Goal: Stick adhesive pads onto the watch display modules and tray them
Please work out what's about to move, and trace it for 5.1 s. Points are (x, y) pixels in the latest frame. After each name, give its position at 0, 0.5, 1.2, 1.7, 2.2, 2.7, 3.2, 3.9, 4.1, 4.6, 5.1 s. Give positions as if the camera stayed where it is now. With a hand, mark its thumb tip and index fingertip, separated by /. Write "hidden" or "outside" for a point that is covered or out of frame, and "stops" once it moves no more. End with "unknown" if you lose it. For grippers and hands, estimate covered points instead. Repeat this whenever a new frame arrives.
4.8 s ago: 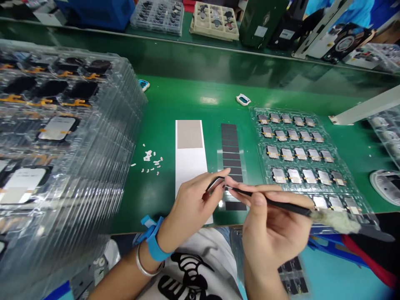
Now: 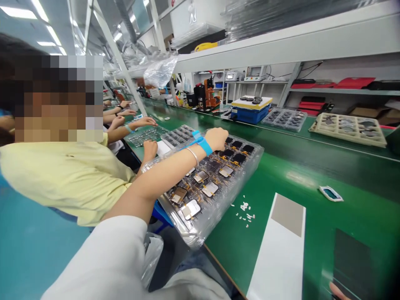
black tweezers with wrapped handle: hidden hidden (305, 283) (278, 270) (291, 245) (296, 231) (300, 242) (297, 244) (319, 230) (355, 251) (353, 249)
watch display module with orange flex cable: hidden (222, 151) (266, 235) (263, 238) (261, 238) (257, 233) (259, 233) (260, 234) (265, 236) (298, 263) (298, 264)
left hand: (230, 146)/(228, 139) (215, 150)/(223, 154) (284, 248)/(278, 241) (276, 240)/(273, 242) (269, 238)/(270, 241) (262, 228)/(259, 230) (263, 232)/(263, 233) (267, 236)/(264, 235) (270, 236)/(267, 239) (294, 261)/(304, 250) (289, 259)/(303, 253)

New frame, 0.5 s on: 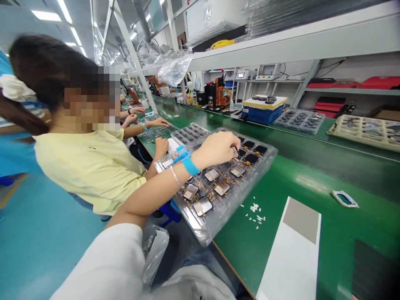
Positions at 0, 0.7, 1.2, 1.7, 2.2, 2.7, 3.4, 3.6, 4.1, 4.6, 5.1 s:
black tweezers with wrapped handle: hidden (321, 290) (292, 275) (306, 251) (313, 236) (317, 248) (313, 250) (339, 238) (380, 264) stops
watch display module with orange flex cable: (235, 150) (280, 238) (276, 239) (273, 239) (269, 233) (271, 234) (273, 235) (278, 238) (311, 267) stops
left hand: (227, 148)/(235, 154) (300, 252)/(292, 245) (290, 244)/(286, 246) (282, 241)/(283, 245) (274, 231)/(271, 233) (275, 234)/(276, 236) (280, 239)/(276, 238) (282, 239)/(279, 242) (308, 267)/(318, 257) (302, 264)/(318, 260) (304, 266)/(317, 259)

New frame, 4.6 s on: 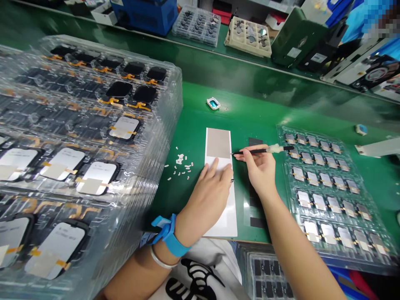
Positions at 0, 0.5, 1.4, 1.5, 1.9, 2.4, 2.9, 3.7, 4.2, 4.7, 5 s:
black tweezers with wrapped handle: (262, 151) (263, 151) (266, 152) (285, 152) (289, 190) (287, 192) (291, 192) (247, 171) (246, 163) (290, 164) (302, 186)
watch display module with orange flex cable: (231, 180) (231, 180) (232, 178) (230, 174) (224, 183) (225, 181) (217, 176) (185, 182) (185, 180) (206, 183) (221, 189)
small beige adhesive pad: (227, 154) (227, 154) (230, 157) (245, 153) (225, 181) (225, 182) (210, 181) (185, 179) (186, 178) hidden hidden
left hand: (226, 182)/(234, 170) (228, 182)/(233, 170) (230, 181)/(233, 181) (230, 176)/(232, 177) (222, 172)/(224, 175) (224, 172)/(227, 176) (223, 169)/(217, 173) (196, 172)/(185, 174) (192, 174)/(185, 175) (212, 179)/(208, 182) (228, 188)/(227, 190)
right hand: (243, 147)/(246, 150) (243, 148)/(247, 150) (254, 146)/(257, 149) (272, 147)/(274, 150) (260, 182)/(270, 186) (259, 182)/(268, 185) (265, 181)/(275, 185) (225, 168)/(248, 172) (214, 170)/(240, 170) (288, 157)/(273, 169) (291, 187)/(274, 191)

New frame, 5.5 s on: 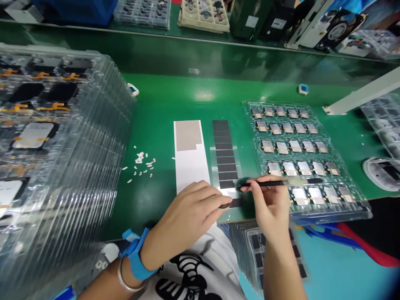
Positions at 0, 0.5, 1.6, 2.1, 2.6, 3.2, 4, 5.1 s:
black tweezers with wrapped handle: (280, 182) (276, 181) (258, 207) (252, 204) (251, 206) (249, 200) (250, 198) (249, 205)
watch display module with orange flex cable: (226, 203) (229, 202) (195, 182) (194, 179) stops
black adhesive strip: (227, 184) (230, 183) (199, 184) hidden hidden hidden hidden hidden
left hand: (227, 207)/(233, 203) (227, 201)/(231, 200) (201, 185)/(210, 160) (197, 183)/(205, 156) (198, 183)/(205, 156) stops
right hand: (252, 182)/(258, 181) (250, 180)/(256, 179) (219, 191)/(235, 195) (216, 186)/(231, 191) (215, 188)/(230, 192) (214, 187)/(229, 188) (216, 185)/(230, 185) (212, 188)/(228, 190)

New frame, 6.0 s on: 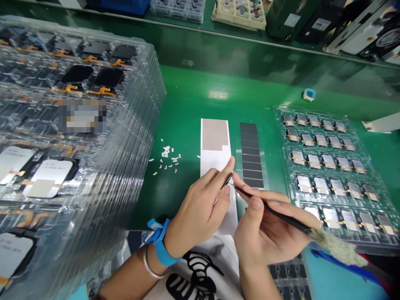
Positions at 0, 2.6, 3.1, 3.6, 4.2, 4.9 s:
black tweezers with wrapped handle: (300, 226) hidden hidden (253, 190) (208, 195) (202, 146)
watch display module with orange flex cable: (227, 180) (49, 115) stops
watch display module with orange flex cable: (77, 74) (77, 74) (49, 62) (186, 178) (190, 177) (182, 175)
left hand: (227, 186)/(238, 157) (78, 80)/(72, 76) (27, 60)/(64, 34) (198, 187)/(192, 183) (205, 173)/(201, 176) (185, 171)/(184, 174)

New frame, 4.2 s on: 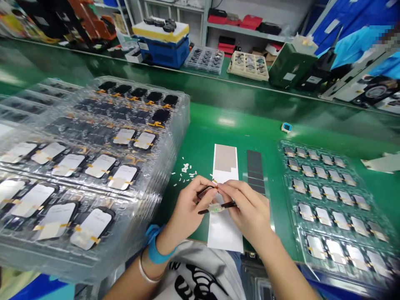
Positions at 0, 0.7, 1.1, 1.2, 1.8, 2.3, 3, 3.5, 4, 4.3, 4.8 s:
black tweezers with wrapped handle: (220, 208) (216, 167) (227, 168) (228, 170) (233, 183) (232, 182) (273, 165) (234, 222) (231, 223) (231, 222) (251, 227)
watch display module with orange flex cable: (207, 191) (199, 188) (196, 190) (198, 191) (202, 191) (203, 193) (221, 194) (214, 192) (214, 193) (215, 193) (212, 191)
left hand: (219, 188)/(215, 191) (204, 185)/(202, 188) (204, 187)/(201, 186) (205, 187)/(202, 187) (207, 189)/(205, 189) (210, 191)/(205, 190) (226, 191)/(227, 194) (216, 186)/(219, 188) (214, 186)/(219, 188) (218, 189)/(219, 189) (219, 192)/(215, 188)
right hand: (228, 191)/(218, 187) (215, 170)/(213, 172) (205, 183)/(207, 192) (205, 184)/(208, 192) (209, 188)/(209, 193) (207, 189)/(210, 196) (248, 165)/(251, 166) (233, 205)/(222, 203) (231, 208)/(219, 206) (234, 213)/(219, 209) (232, 199)/(232, 196)

